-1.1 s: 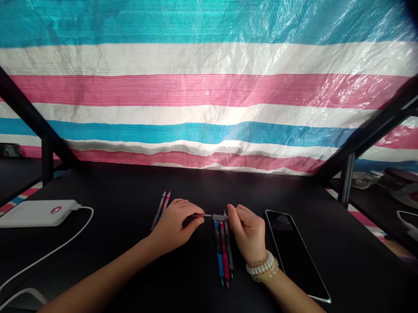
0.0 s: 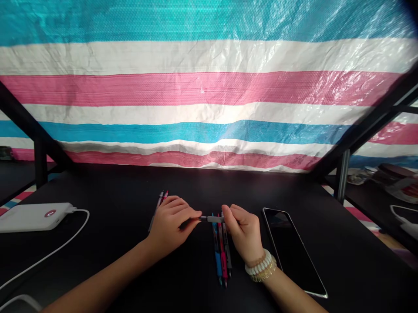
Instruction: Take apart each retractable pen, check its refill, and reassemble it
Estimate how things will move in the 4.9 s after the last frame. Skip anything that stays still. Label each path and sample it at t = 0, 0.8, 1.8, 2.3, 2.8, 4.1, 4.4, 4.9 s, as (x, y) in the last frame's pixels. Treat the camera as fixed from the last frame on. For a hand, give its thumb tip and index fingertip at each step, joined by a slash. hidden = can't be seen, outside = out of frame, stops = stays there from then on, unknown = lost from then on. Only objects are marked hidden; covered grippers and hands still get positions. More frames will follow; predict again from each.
grey retractable pen: (204, 218) (204, 220) (202, 219) (205, 217) (205, 217) (192, 213) (189, 221) (190, 223)
left hand: (199, 216)/(201, 217) (204, 221)/(206, 219) (197, 216)/(199, 222) (200, 216)/(203, 217) (201, 217)/(204, 217) (193, 204)/(188, 183) (193, 204)/(190, 184) (194, 206)/(190, 189)
right hand: (224, 207)/(235, 232) (223, 209)/(237, 232) (218, 206)/(229, 233) (224, 209)/(236, 232) (224, 205)/(235, 227) (200, 232)/(207, 248) (204, 230)/(207, 242) (208, 226)/(211, 241)

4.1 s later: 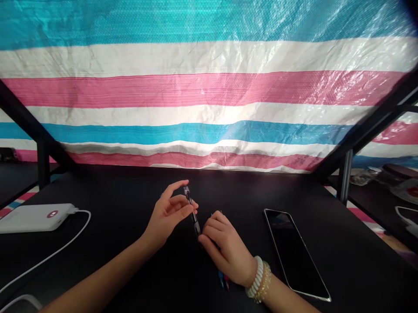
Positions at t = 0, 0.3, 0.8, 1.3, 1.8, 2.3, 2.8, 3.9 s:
grey retractable pen: (193, 214) (189, 222) (190, 225) (188, 228) (186, 226) (184, 224) (174, 215) (171, 210)
left hand: (194, 206)/(189, 184) (194, 205)/(190, 185) (195, 208)/(190, 190) (195, 209)/(190, 192) (193, 207)/(189, 190) (191, 206)/(187, 189) (180, 195)/(176, 180) (215, 251)/(220, 253)
right hand: (201, 234)/(207, 250) (204, 231)/(207, 244) (209, 227)/(212, 243) (210, 226)/(212, 241) (212, 225)/(213, 239) (212, 225)/(213, 239) (212, 225)/(214, 240) (233, 203)/(231, 221)

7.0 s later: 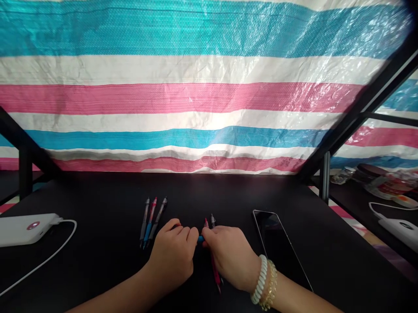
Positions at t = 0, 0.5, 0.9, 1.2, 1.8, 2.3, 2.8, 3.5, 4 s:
blue retractable pen: (199, 239) (196, 226) (194, 221) (194, 221) (194, 220) (194, 220) (192, 217) (202, 220) (211, 204)
left hand: (188, 241)/(193, 248) (191, 226)/(198, 223) (192, 223)/(193, 217) (192, 223)/(195, 215) (191, 222)/(195, 211) (192, 223)/(189, 219) (185, 214)/(184, 206) (172, 197)/(166, 195) (177, 199)/(169, 210)
right hand: (212, 245)/(207, 248) (207, 221)/(214, 233) (208, 219)/(212, 220) (209, 215)/(213, 224) (213, 209)/(218, 226) (213, 210)/(215, 220) (210, 216)/(205, 229) (208, 231)/(208, 229) (217, 210)/(212, 209)

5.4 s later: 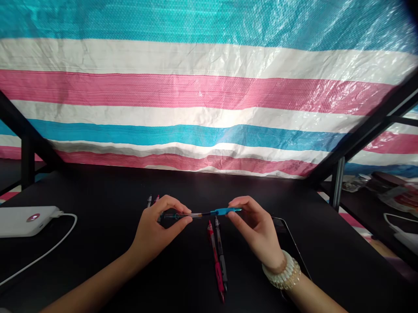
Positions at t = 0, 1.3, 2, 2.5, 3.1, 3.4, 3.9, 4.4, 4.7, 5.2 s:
blue retractable pen: (202, 214) (200, 220) (198, 217) (198, 216) (198, 217) (199, 224) (197, 225) (197, 230) (197, 229) (193, 220)
left hand: (189, 216)/(183, 214) (192, 222)/(190, 222) (191, 217)/(189, 217) (188, 216)/(187, 215) (190, 217)/(192, 213) (194, 226)/(200, 222) (194, 226)/(198, 227) (196, 229)/(199, 228) (194, 227)/(199, 227) (183, 215)/(196, 209)
right hand: (229, 211)/(231, 208) (226, 215)/(227, 230) (223, 221)/(221, 226) (221, 220)/(219, 216) (223, 220)/(221, 223) (223, 220)/(217, 218) (218, 224)/(214, 225) (220, 228)/(223, 241) (219, 230)/(224, 245) (209, 241)/(212, 254)

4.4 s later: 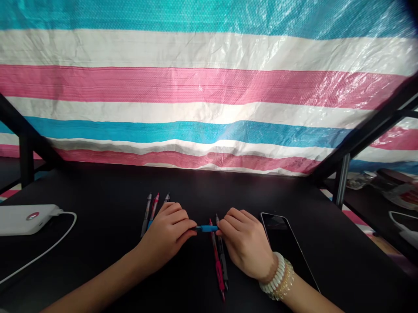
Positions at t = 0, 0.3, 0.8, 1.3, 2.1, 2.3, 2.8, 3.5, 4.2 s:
blue retractable pen: (197, 229) (196, 227) (193, 220) (185, 226) (182, 231) (179, 225) (176, 220) (176, 219) (162, 217)
left hand: (196, 227)/(199, 227) (194, 225)/(199, 225) (183, 214)/(196, 207) (182, 207)/(172, 181) (186, 207)/(183, 194) (182, 202)/(180, 187) (178, 198)/(174, 182) (182, 198)/(177, 182) (171, 202)/(174, 194)
right hand: (221, 227)/(224, 240) (220, 229)/(225, 244) (209, 240)/(212, 252) (204, 252)/(209, 260) (201, 269)/(201, 269) (202, 265)/(202, 265) (205, 260)/(205, 264) (209, 257)/(205, 262) (209, 250)/(204, 256)

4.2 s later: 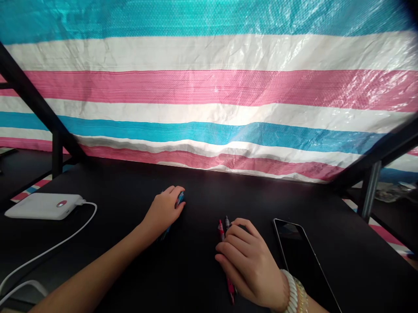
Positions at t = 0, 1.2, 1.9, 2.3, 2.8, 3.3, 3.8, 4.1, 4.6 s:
pink retractable pen: (223, 238) (207, 226) (208, 230) (206, 240) (204, 245) (208, 234) (211, 246) (209, 244) (208, 225)
left hand: (182, 200)/(185, 192) (197, 224)/(209, 226) (208, 228)/(206, 232) (198, 241)/(201, 250) (198, 247)/(195, 258) (204, 229)/(206, 235) (201, 243)/(204, 251) (197, 245)/(203, 252) (204, 223)/(209, 221)
right hand: (221, 251)/(215, 257) (222, 233)/(220, 234) (226, 233)/(224, 240) (224, 236)/(227, 246) (222, 239)/(226, 248) (224, 236)/(225, 255) (222, 247)/(228, 268) (233, 252)/(222, 259) (230, 220)/(229, 247)

